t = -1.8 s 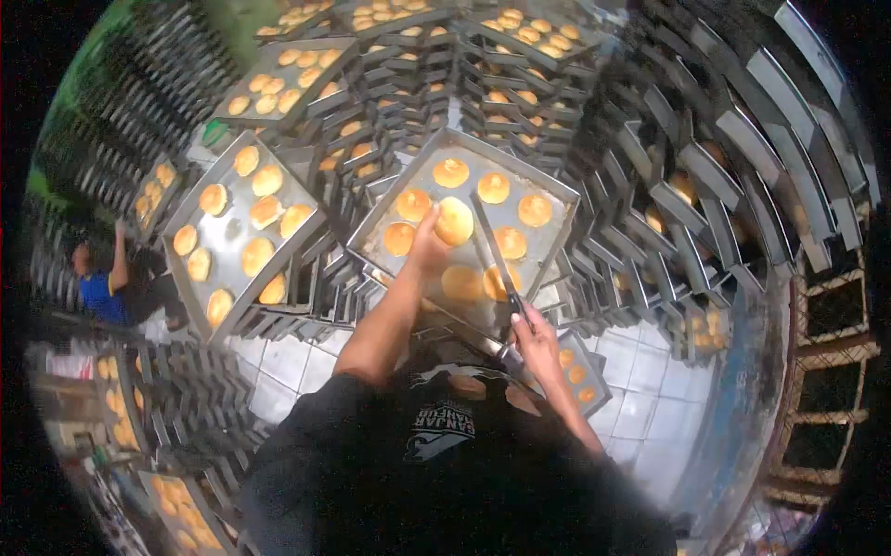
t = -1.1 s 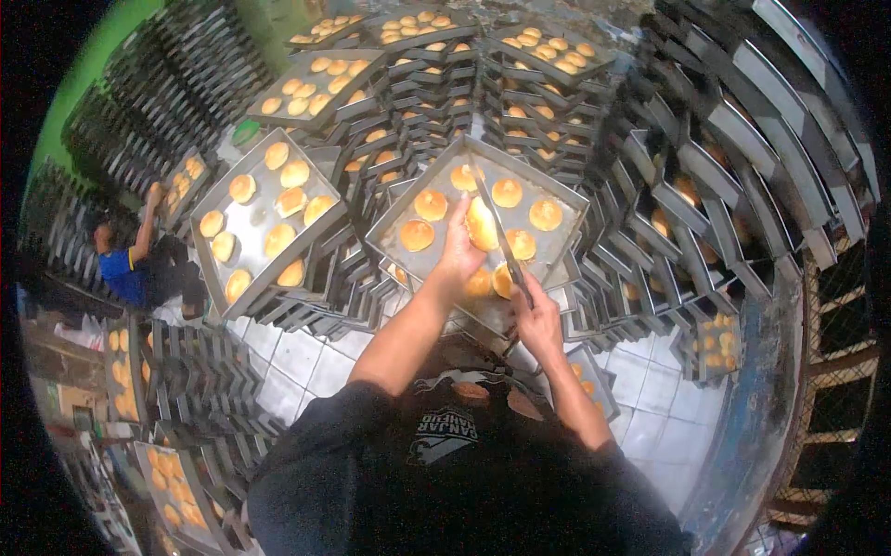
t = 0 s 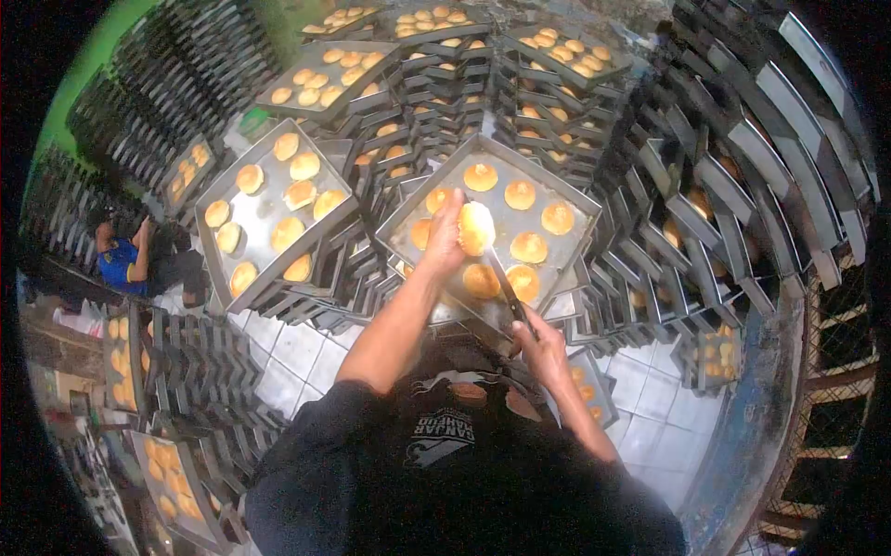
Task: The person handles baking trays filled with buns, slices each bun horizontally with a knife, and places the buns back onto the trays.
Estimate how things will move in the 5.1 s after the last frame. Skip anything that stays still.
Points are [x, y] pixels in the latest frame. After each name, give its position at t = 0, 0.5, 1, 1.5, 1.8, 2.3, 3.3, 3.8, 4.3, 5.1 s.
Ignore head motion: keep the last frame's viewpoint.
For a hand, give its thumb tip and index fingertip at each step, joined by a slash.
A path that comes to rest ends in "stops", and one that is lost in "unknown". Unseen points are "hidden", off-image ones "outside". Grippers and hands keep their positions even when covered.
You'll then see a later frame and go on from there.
long knife with black handle: [504, 285] [503, 279] [511, 306] [562, 311] [561, 267] [525, 243] [534, 251] [531, 271] [528, 275] [574, 344]
round golden bun: [528, 247] [528, 247] [528, 247] [538, 248] [531, 232] [482, 203] [509, 228] [502, 225] [506, 225] [532, 258]
left hand: [457, 191]/[475, 201] [464, 199]/[486, 212] [455, 187]/[469, 203] [546, 256]/[537, 238] [535, 225]/[537, 226] [458, 178]/[480, 181] [507, 196]/[514, 201] [498, 194]/[508, 202] [494, 199]/[513, 219] [537, 226]/[530, 224]
right hand: [518, 322]/[518, 298] [513, 313]/[511, 293] [526, 353]/[527, 338] [557, 359]/[560, 349] [562, 324]/[564, 312] [546, 308]/[550, 286] [551, 308]/[551, 288] [549, 316]/[550, 298] [540, 316]/[543, 297] [572, 390]/[565, 388]

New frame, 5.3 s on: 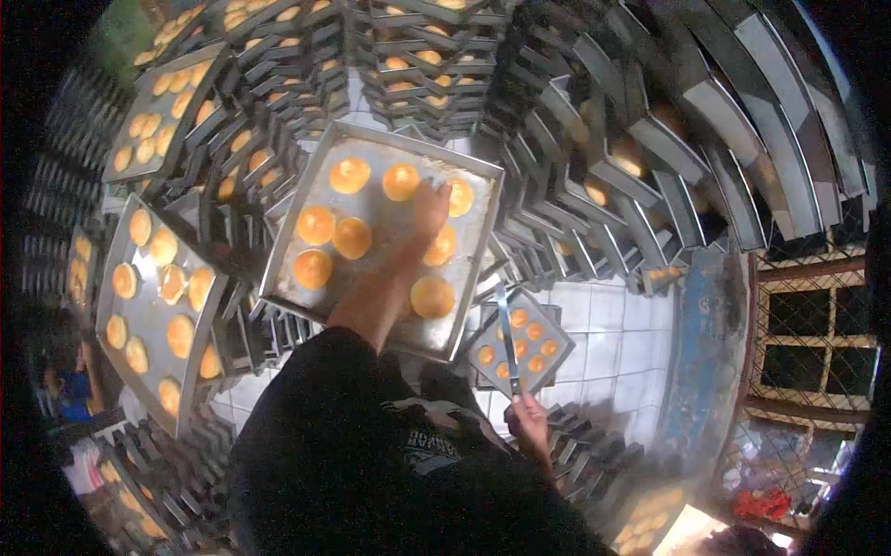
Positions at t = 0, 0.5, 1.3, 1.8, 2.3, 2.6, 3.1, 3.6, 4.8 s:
long knife with black handle: [508, 343] [496, 283] [426, 267] [440, 270] [447, 284] [451, 303] [434, 289] [434, 272] [511, 344]
round golden bun: [457, 197] [448, 206] [388, 235] [418, 261] [429, 273] [421, 272] [436, 271] [434, 259] [454, 206]
left hand: [448, 183]/[434, 183] [454, 208]/[446, 194] [353, 216]/[382, 208] [398, 237]/[411, 231] [421, 250]/[427, 247] [405, 250]/[416, 248] [419, 252]/[443, 262] [408, 233]/[444, 252] [414, 182]/[397, 165]
right hand: [515, 398]/[509, 397] [509, 349]/[508, 332] [459, 333]/[458, 301] [481, 341]/[477, 314] [488, 337]/[479, 313] [492, 351]/[481, 334] [479, 333]/[468, 327] [468, 322]/[458, 305] [517, 398]/[511, 400]

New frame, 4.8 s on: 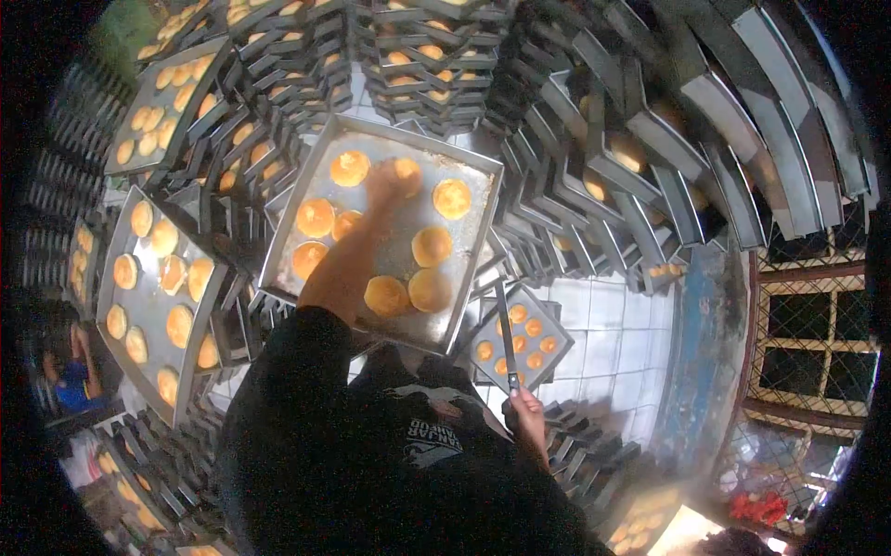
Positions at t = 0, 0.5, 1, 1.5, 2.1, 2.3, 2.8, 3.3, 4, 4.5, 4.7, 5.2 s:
long knife with black handle: [507, 338] [434, 236] [398, 300] [397, 282] [417, 291] [416, 280] [439, 292] [456, 298] [455, 257] [431, 271] [454, 300] [454, 305]
round golden bun: [404, 175] [372, 201] [331, 237] [361, 242] [381, 248] [399, 253] [398, 246] [413, 228] [447, 237] [410, 222] [394, 189] [403, 186]
left hand: [413, 175]/[397, 158] [338, 196]/[364, 182] [290, 220]/[317, 218] [324, 216]/[348, 214] [345, 219]/[375, 224] [357, 220]/[394, 225] [361, 209]/[396, 217] [383, 194]/[419, 200] [429, 214]/[458, 223] [375, 212]/[419, 211] [351, 173]/[384, 168] [367, 184]/[349, 164]
right hand: [512, 393]/[507, 394] [463, 315]/[455, 296] [438, 346]/[437, 315] [441, 338]/[439, 304] [450, 347]/[448, 318] [452, 334]/[448, 302] [465, 343]/[460, 314] [478, 355]/[481, 328] [470, 319]/[477, 295] [453, 317]/[451, 299] [484, 354]/[477, 355] [473, 370]/[472, 357]

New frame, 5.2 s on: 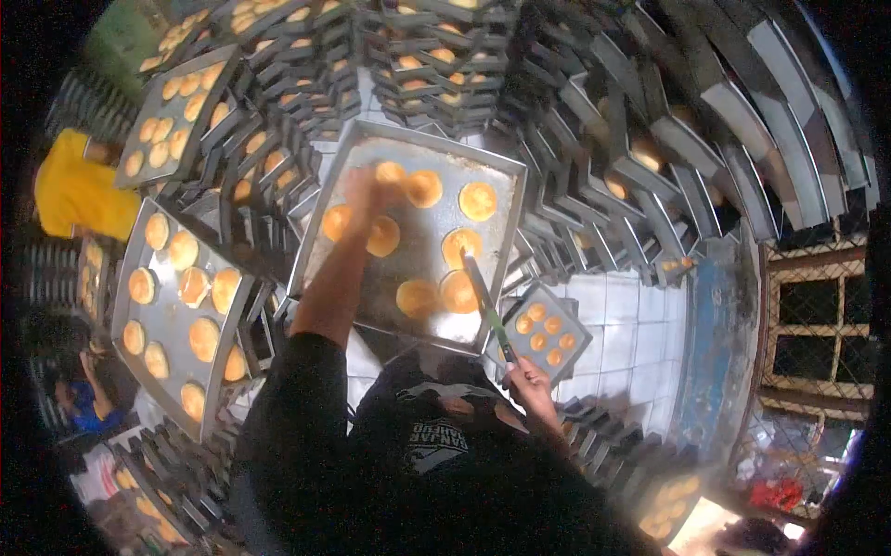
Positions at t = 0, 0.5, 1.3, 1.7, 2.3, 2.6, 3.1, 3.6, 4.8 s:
long knife with black handle: [487, 306] [457, 239] [456, 299] [460, 302] [452, 286] [459, 319] [456, 316] [449, 299] [555, 442]
round golden bun: [387, 178] [376, 207] [393, 254] [400, 275] [440, 295] [411, 290] [414, 279] [364, 185] hidden
left hand: [394, 189]/[374, 169] [341, 201]/[369, 185] [353, 230]/[379, 219] [367, 237]/[388, 229] [415, 255]/[422, 249] [380, 248]/[386, 240] [379, 240]/[395, 232] [343, 168]/[369, 162] [517, 370]/[512, 364]
right hand: [509, 368]/[507, 356] [493, 312]/[484, 290] [499, 362]/[487, 334] [496, 357]/[490, 332] [486, 345]/[476, 319] [499, 360]/[486, 345] [488, 353]/[473, 335] [484, 358]/[477, 348] [545, 455]/[542, 460]

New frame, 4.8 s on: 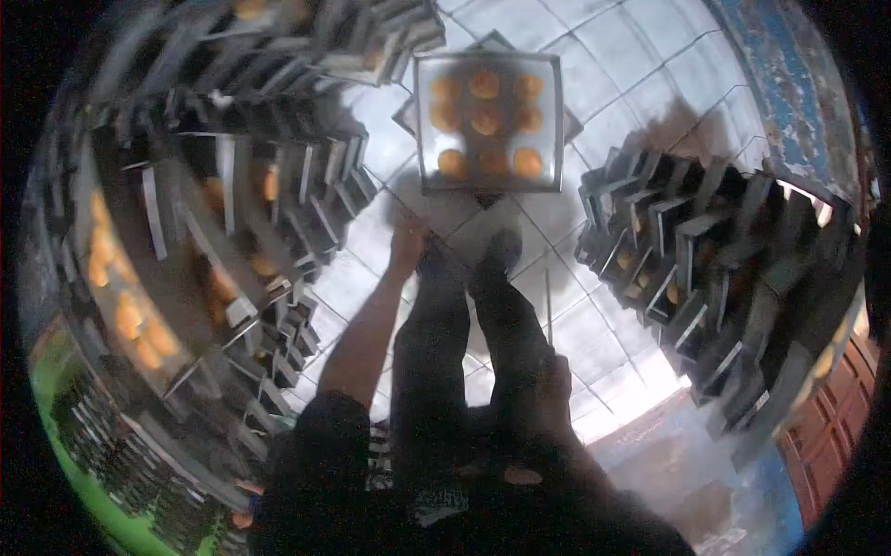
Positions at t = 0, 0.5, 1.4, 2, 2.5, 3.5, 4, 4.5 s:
long knife with black handle: [548, 317] [589, 301] hidden hidden [103, 443] [83, 449] [91, 453] [99, 458]
square metal baking tray with buns: [487, 122] [488, 123] [337, 439] [118, 319] [118, 300] stops
round golden bun: [451, 163] [451, 163] [384, 404] [199, 325] [187, 321] [120, 362] [109, 352] [115, 371]
round golden bun: [444, 89] [444, 89] [232, 296] [117, 341] [112, 350] stops
left hand: [425, 215]/[417, 209] [427, 159]/[423, 165] [332, 489]/[325, 464] [194, 430]/[201, 421] [138, 401]/[140, 391] [106, 447]/[94, 420] [90, 431]/[83, 415] [95, 443]/[89, 431]
right hand: [530, 365]/[538, 366] [574, 352]/[566, 354] outside outside [149, 486]/[147, 469] [107, 469]/[94, 446] [121, 485]/[98, 457] [125, 493]/[105, 459]

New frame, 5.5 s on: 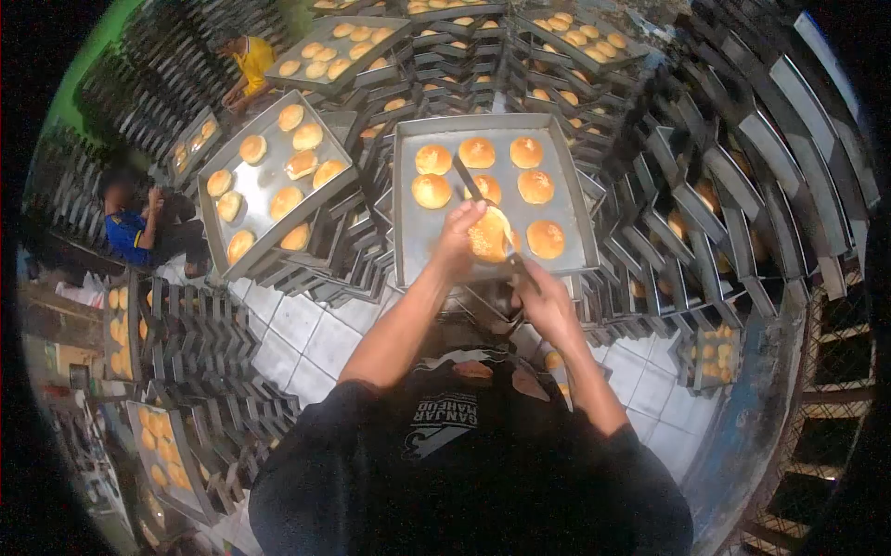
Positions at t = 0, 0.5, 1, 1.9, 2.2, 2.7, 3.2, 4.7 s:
long knife with black handle: [490, 220] [485, 227] [495, 263] [528, 251] [497, 229] [491, 204] [442, 171] [481, 202]
round golden bun: [487, 234] [479, 231] [463, 229] [442, 245] stops
round golden bun: [433, 160] [433, 160] [433, 160] [433, 160] [433, 160] [451, 212] [432, 225] [450, 181]
left hand: [484, 205]/[490, 208] [470, 195]/[479, 196] [441, 196]/[456, 198] [429, 179]/[414, 177] [447, 188]/[427, 180] [452, 200]/[455, 188] [438, 217]/[450, 198] [428, 148]/[447, 155]
right hand: [519, 281]/[518, 258] [519, 282]/[514, 259] [528, 301]/[521, 277] [563, 308]/[557, 299] [526, 290]/[519, 276] [525, 259]/[515, 246] [465, 195]/[456, 198] [512, 261]/[512, 237]

